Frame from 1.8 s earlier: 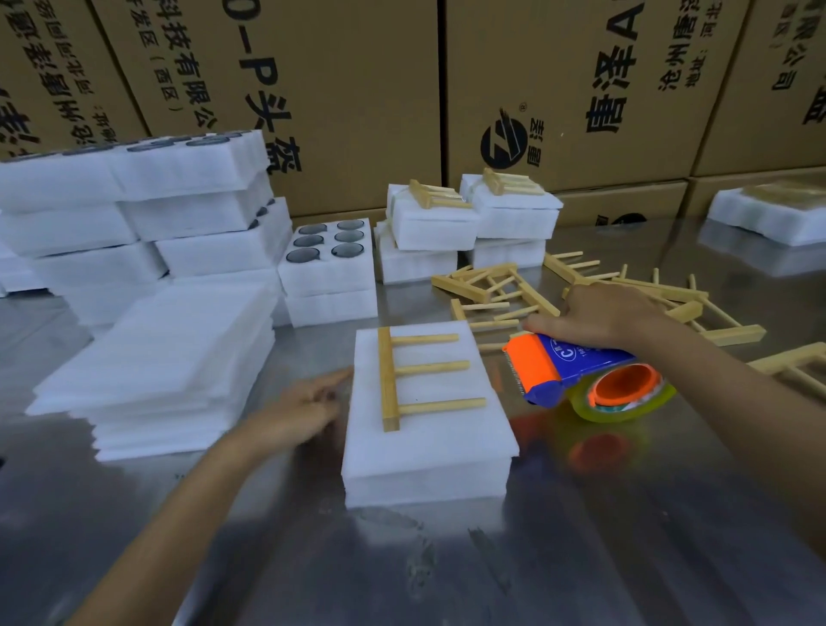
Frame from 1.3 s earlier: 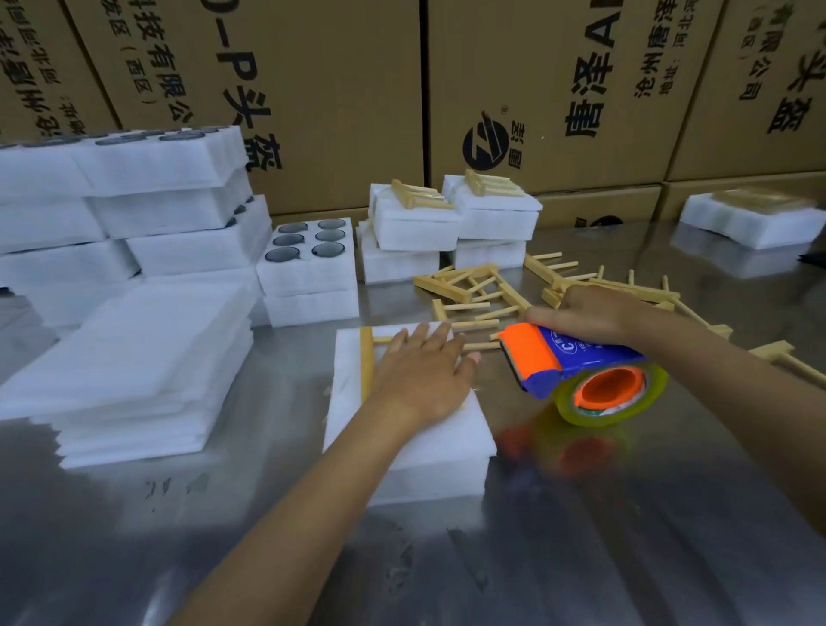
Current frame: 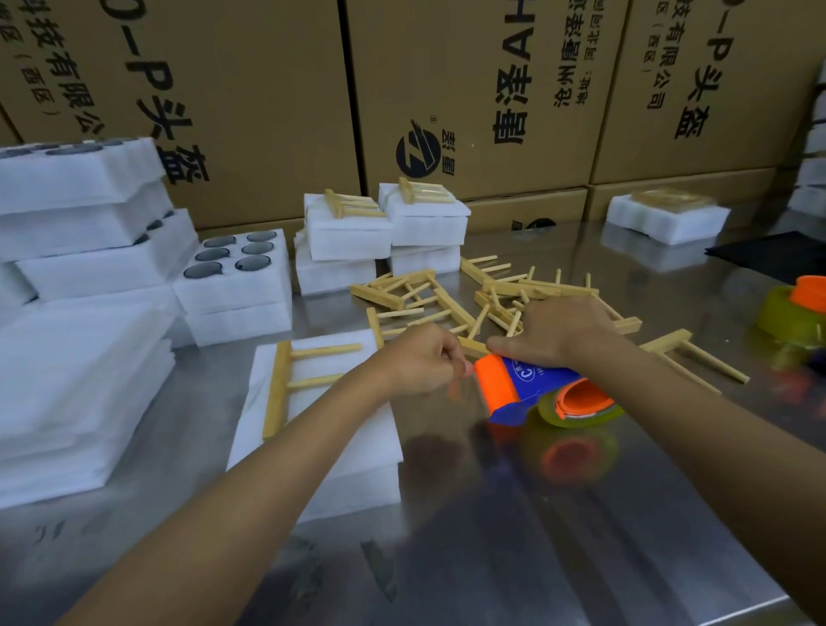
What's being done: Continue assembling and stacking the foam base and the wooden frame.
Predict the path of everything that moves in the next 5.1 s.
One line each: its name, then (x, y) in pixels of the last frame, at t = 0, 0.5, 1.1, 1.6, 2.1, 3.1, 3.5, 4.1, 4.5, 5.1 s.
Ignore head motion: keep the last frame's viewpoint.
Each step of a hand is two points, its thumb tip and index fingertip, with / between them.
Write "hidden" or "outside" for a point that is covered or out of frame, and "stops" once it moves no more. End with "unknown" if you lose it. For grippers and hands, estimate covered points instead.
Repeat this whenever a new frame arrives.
orange and blue tape dispenser: (549, 387) (549, 378) (565, 426) stops
white foam package with wooden frame: (316, 426) (316, 426) (316, 426) (327, 431) (329, 422) (261, 386) (255, 382) (337, 209) (332, 174) (342, 184)
left hand: (471, 362)/(462, 375) (466, 346)/(472, 359) (444, 329)/(462, 340) (352, 329)/(359, 294) (250, 401)/(266, 433) (197, 399)/(225, 386) (194, 387)/(236, 370) (316, 345)/(289, 323) (324, 354)/(312, 343) (323, 357)/(310, 344)
right hand: (483, 334)/(535, 340) (501, 316)/(552, 342) (467, 337)/(483, 317) (422, 361)/(452, 335) (383, 388)/(418, 357) (332, 363)/(336, 355) (324, 327)/(297, 369) (379, 211)/(388, 219) (363, 146)/(371, 177) (265, 263)/(274, 256)

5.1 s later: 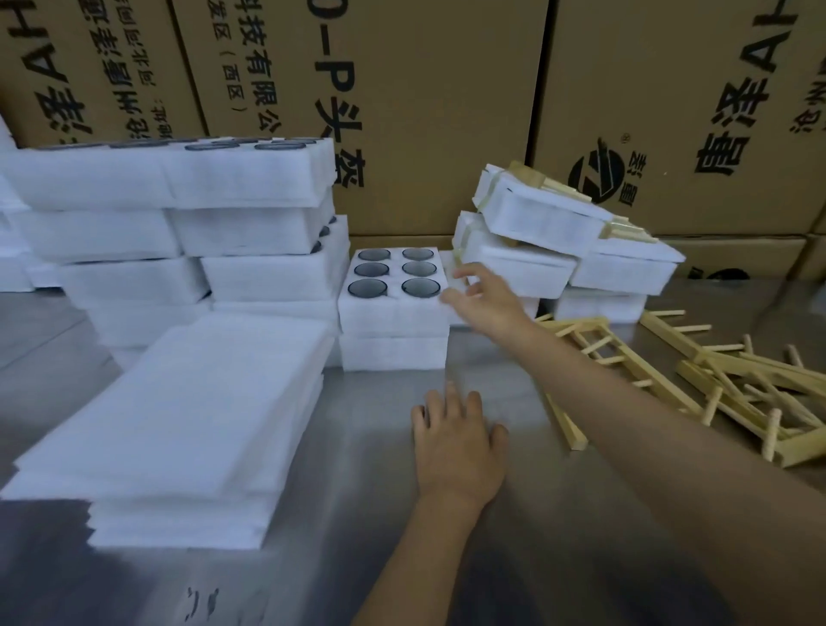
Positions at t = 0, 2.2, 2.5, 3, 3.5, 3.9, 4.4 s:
white foam block with six cups: (395, 288) (511, 502) (514, 548) (515, 556) (518, 555) (516, 553) (530, 578)
thin white foam sheet: (181, 400) (327, 406) (494, 482) (524, 486) (524, 478) (517, 484) (535, 507)
three-peg wooden frame: (568, 416) (568, 416) (568, 416) (601, 413) (645, 370) (515, 474) (522, 477)
left hand: (496, 419)/(473, 394) (388, 442)/(416, 438) (414, 437)/(440, 438) (446, 431)/(431, 411) (460, 448)/(433, 411) (426, 430)/(445, 423) (452, 444)/(488, 448)
right hand: (440, 291)/(450, 282) (452, 425)/(410, 390) (663, 530)/(574, 494) (616, 432)/(609, 434) (643, 360)/(635, 352) (502, 507)/(480, 486) (531, 487)/(570, 429)

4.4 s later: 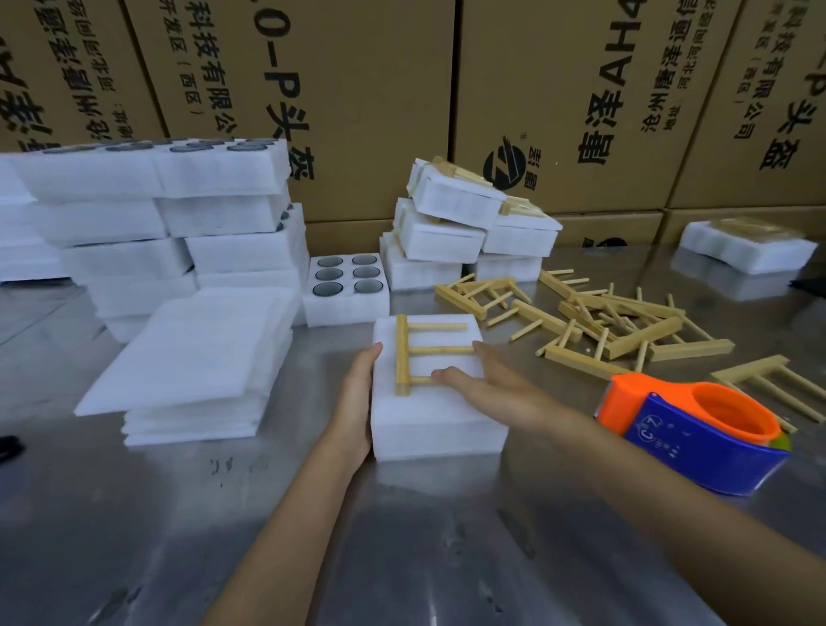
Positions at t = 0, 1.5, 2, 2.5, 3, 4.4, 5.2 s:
orange and blue tape dispenser: (693, 430) (662, 381) (635, 376) (627, 354) (579, 364) (610, 361) (690, 370)
white foam block with six cups: (439, 419) (460, 428) stops
thin white foam sheet: (436, 370) (453, 378) stops
left hand: (387, 347)/(414, 354) (555, 376)/(571, 336) (532, 349)/(550, 353) (305, 294)/(306, 299) (340, 366)/(325, 361) (489, 336)/(482, 319) (494, 341)/(484, 319)
right hand: (435, 362)/(468, 338) (705, 308)/(687, 359) (661, 299)/(653, 358) (590, 278)/(621, 315) (528, 310)/(559, 329) (552, 304)/(571, 324) (613, 316)/(634, 328)

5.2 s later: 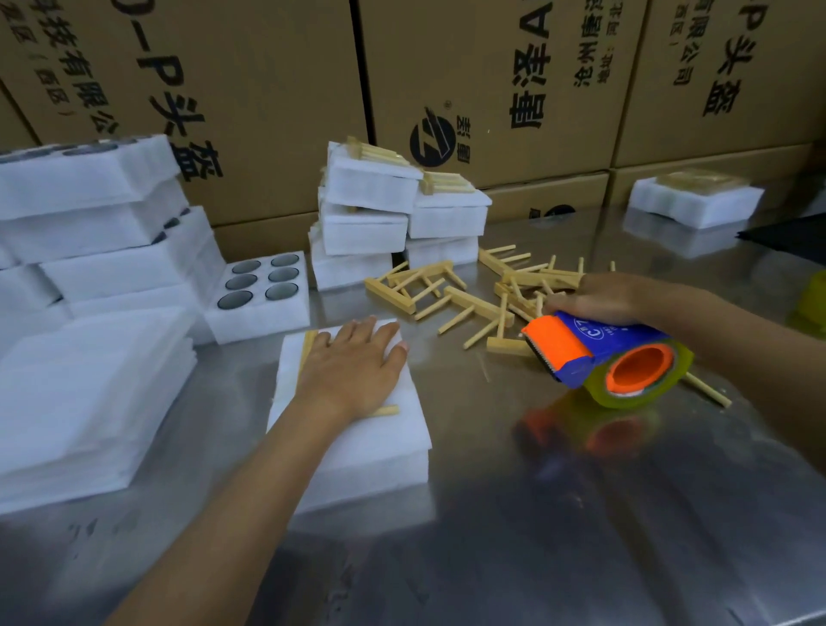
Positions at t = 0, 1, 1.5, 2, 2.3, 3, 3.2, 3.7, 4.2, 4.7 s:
orange and blue tape dispenser: (607, 355) (585, 374) (593, 378) (599, 441) stops
white foam block with six cups: (355, 458) (355, 458) (355, 458) (355, 458) (355, 458) (355, 458) (348, 455) (286, 378) (272, 384) (292, 383)
thin white foam sheet: (351, 398) (351, 398) (351, 398) (351, 398) (351, 398) (351, 398) (348, 396) (279, 341) (273, 360) (294, 369)
three-peg wooden frame: (329, 374) (329, 374) (329, 374) (329, 374) (329, 374) (329, 374) (329, 374) (258, 330) (260, 341) (284, 348)
left hand: (400, 343)/(396, 317) (501, 362)/(497, 378) (486, 330)/(498, 345) (469, 318)/(495, 316) (472, 321)/(489, 317) (259, 337)/(268, 335) (279, 376)/(298, 400) (217, 356)/(267, 341) (207, 365)/(259, 347) (228, 367)/(281, 356)
right hand: (533, 299)/(561, 308) (526, 306)/(566, 324) (569, 308)/(604, 345) (498, 319)/(518, 299) (459, 317)/(480, 306) (444, 372)/(453, 361) (438, 379)/(431, 365) (351, 303)/(378, 297) (346, 369)/(324, 359) (372, 347)/(363, 356)

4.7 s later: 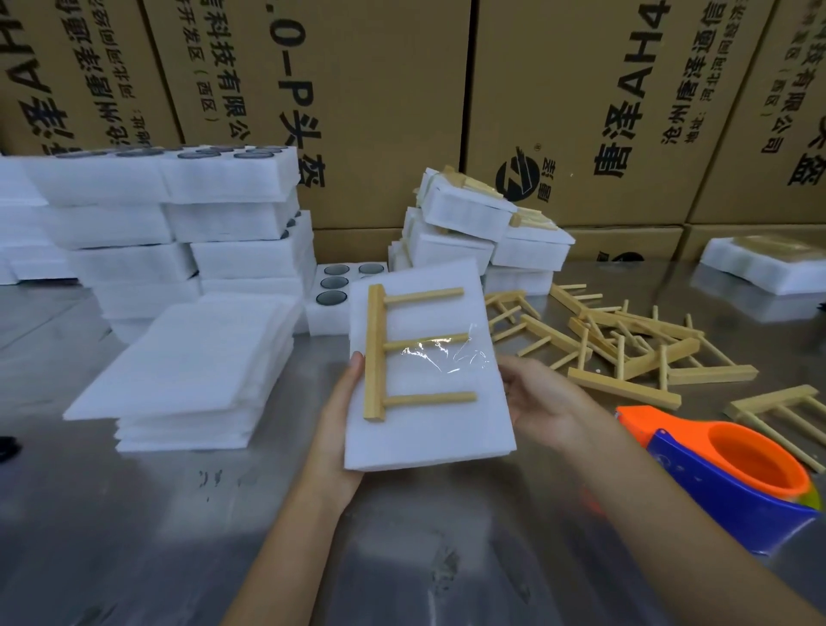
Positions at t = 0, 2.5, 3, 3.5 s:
white foam block with six cups: (429, 377) (503, 140) (493, 151) (485, 161)
thin white foam sheet: (426, 365) (509, 113) (498, 128) (489, 141)
three-peg wooden frame: (405, 346) (498, 100) (492, 117) (488, 133)
left hand: (373, 354)/(403, 353) (488, 120)/(476, 128) unknown

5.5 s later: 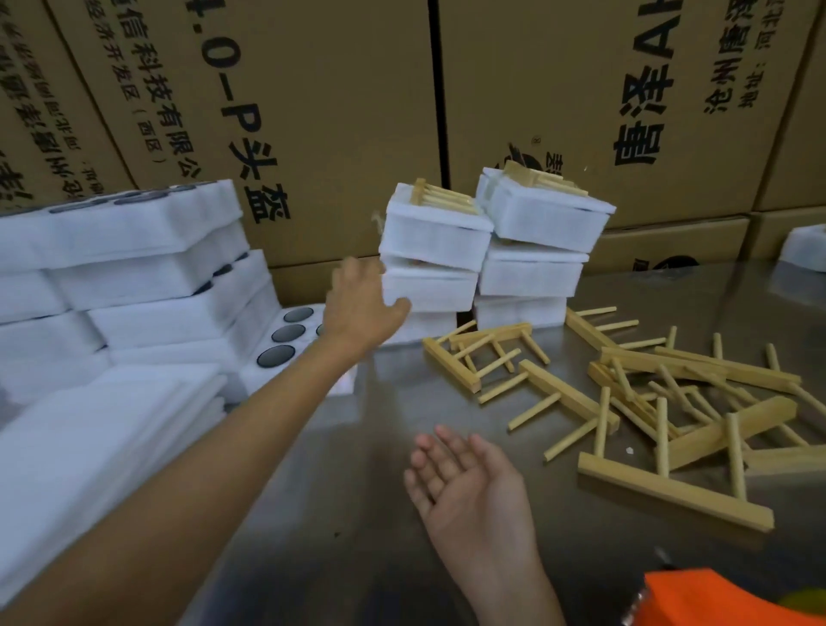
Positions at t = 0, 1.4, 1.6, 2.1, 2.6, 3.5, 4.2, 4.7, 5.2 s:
white foam block with six cups: (297, 346) (295, 581) (298, 577) outside outside (308, 617) outside outside outside
thin white foam sheet: (84, 458) (7, 482) outside (261, 525) (334, 490) (341, 500) (398, 522) (396, 541) (370, 537)
three-peg wooden frame: (671, 471) (671, 471) (671, 471) (671, 471) (671, 471) (671, 471) (632, 464) (391, 509) (364, 486)
left hand: (405, 297)/(383, 276) (97, 470)/(86, 442) (42, 444)/(27, 460) (404, 469)/(397, 453) (320, 465)/(284, 429) (341, 468)/(313, 421) (381, 492)/(338, 442) (300, 448)/(340, 439) (322, 497)/(337, 485)
right hand: (459, 441)/(426, 436) (406, 565)/(420, 487) (406, 563)/(418, 487) (423, 536)/(419, 493) (392, 553)/(386, 529) (395, 553)/(419, 491) (614, 476)/(623, 459) (307, 452)/(355, 464) (391, 444)/(423, 465)

